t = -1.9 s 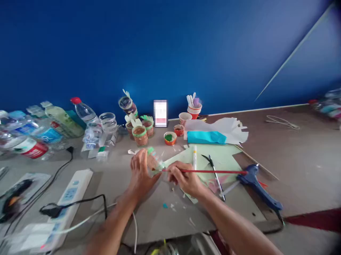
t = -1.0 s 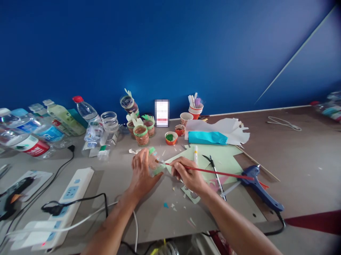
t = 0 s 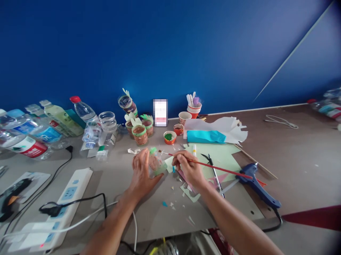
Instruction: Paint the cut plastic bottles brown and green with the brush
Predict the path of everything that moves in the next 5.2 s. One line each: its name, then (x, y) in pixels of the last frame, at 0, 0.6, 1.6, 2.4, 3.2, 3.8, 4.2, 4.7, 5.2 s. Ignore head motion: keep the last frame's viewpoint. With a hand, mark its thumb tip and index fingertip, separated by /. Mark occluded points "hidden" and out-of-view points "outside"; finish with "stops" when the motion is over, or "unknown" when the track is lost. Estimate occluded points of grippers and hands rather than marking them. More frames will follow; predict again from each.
long red paintbrush: (204, 164) (205, 158) (218, 113) (192, 109) (215, 111) (204, 144) (198, 150) (198, 153) (201, 154)
left hand: (162, 171)/(149, 151) (160, 169)/(143, 150) (156, 166)/(141, 149) (155, 166)/(143, 150) (155, 166)/(143, 149) (157, 168)/(144, 150) (160, 169)/(147, 151) stops
right hand: (178, 156)/(173, 159) (183, 150)/(179, 153) (193, 116)/(192, 121) (183, 119)/(181, 124) (194, 117)/(194, 118) (184, 142)/(182, 145) (178, 148)/(175, 151) (174, 152)/(174, 156) (174, 155)/(173, 161)

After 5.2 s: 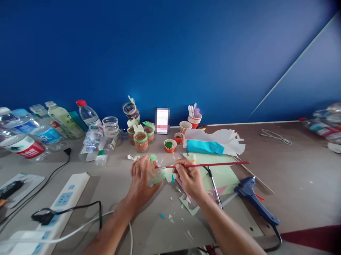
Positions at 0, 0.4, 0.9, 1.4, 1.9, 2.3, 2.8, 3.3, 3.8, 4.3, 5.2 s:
long red paintbrush: (202, 165) (204, 164) (206, 166) (201, 169) (204, 160) (199, 158) (202, 155) (200, 154) (198, 154) (199, 156) (197, 154)
left hand: (159, 178)/(149, 159) (159, 178)/(148, 158) (160, 177)/(146, 157) (160, 178)/(147, 158) (159, 178)/(146, 157) (160, 178)/(144, 157) (161, 180)/(141, 157) (160, 182)/(138, 159) (160, 183)/(138, 161) (162, 182)/(147, 161) (160, 185)/(140, 162)
right hand: (176, 164)/(175, 170) (178, 164)/(176, 171) (180, 164)/(177, 170) (175, 167)/(171, 170) (181, 163)/(178, 167) (184, 158)/(182, 162) (188, 156)/(186, 159) (187, 155)/(185, 160) (186, 154)/(186, 157) (183, 158)/(182, 160) (187, 153)/(187, 156)

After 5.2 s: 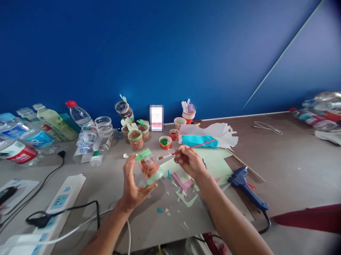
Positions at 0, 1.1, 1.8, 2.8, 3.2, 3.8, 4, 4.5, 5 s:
long red paintbrush: (190, 149) (192, 151) (191, 148) (191, 148) (193, 149) (190, 150) (190, 150) (191, 152) (193, 155)
left hand: (156, 181)/(134, 160) (158, 176)/(140, 155) (157, 180)/(136, 157) (158, 177)/(138, 156) (157, 175)/(139, 155) stops
right hand: (180, 148)/(180, 151) (178, 152)/(176, 155) (180, 149)/(178, 151) (178, 149)/(177, 152) (180, 148)/(178, 151) (180, 150)/(178, 153) (181, 150)/(177, 151) (177, 153)/(174, 155) (173, 157)/(170, 160)

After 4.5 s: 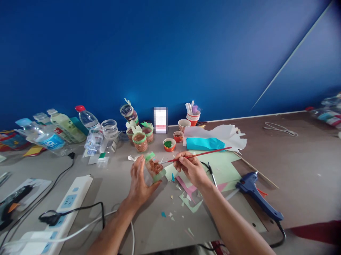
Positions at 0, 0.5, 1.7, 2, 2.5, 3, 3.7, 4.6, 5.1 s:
long red paintbrush: (195, 155) (197, 158) (196, 170) (198, 160) (199, 160) (196, 160) (198, 156) (197, 158) (198, 155)
right hand: (180, 156)/(177, 159) (176, 160)/(173, 163) (171, 168)/(165, 171) (175, 162)/(171, 165) (173, 162)/(171, 165) (174, 163)/(172, 167) (176, 163)/(174, 166) (175, 166)/(172, 169) (179, 159)/(177, 162)

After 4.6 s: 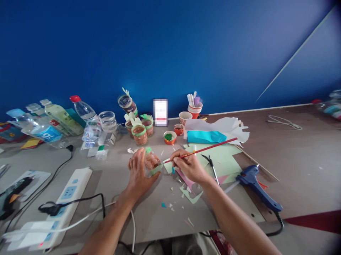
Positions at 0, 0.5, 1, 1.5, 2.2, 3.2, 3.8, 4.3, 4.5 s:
long red paintbrush: (198, 151) (200, 149) (199, 149) (201, 146) (202, 150) (200, 146) (197, 146) stops
left hand: (158, 169)/(145, 150) (158, 170)/(145, 150) (159, 173)/(147, 152) (158, 174)/(147, 153) (161, 173)/(149, 152) (161, 174)/(145, 152) (162, 178)/(144, 154) stops
right hand: (175, 160)/(172, 162) (180, 152)/(177, 156) (179, 150)/(176, 152) (183, 147)/(180, 149) (178, 152)/(175, 154) (182, 148)/(180, 150) (185, 146)/(182, 149) stops

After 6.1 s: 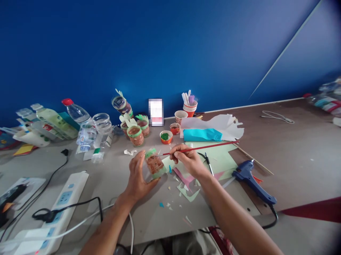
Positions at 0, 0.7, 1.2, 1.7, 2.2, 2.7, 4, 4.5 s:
long red paintbrush: (197, 148) (195, 146) (194, 144) (192, 144) (193, 143) (196, 142) (179, 163) (173, 175)
cut plastic bottle with green bands: (155, 164) (153, 162) (152, 162) (152, 161) (151, 161) (148, 160) stops
left hand: (158, 175)/(144, 154) (158, 175)/(141, 154) (157, 174)/(141, 153) (158, 174)/(140, 153) (157, 174)/(138, 152) (155, 174)/(133, 151) (155, 173)/(130, 153) (159, 172)/(133, 152)
right hand: (174, 153)/(171, 155) (176, 150)/(173, 152) (178, 147)/(176, 150) (176, 151)/(175, 153) (180, 147)/(178, 149) (183, 141)/(179, 143) (157, 164)/(157, 158) (156, 167)/(160, 155)

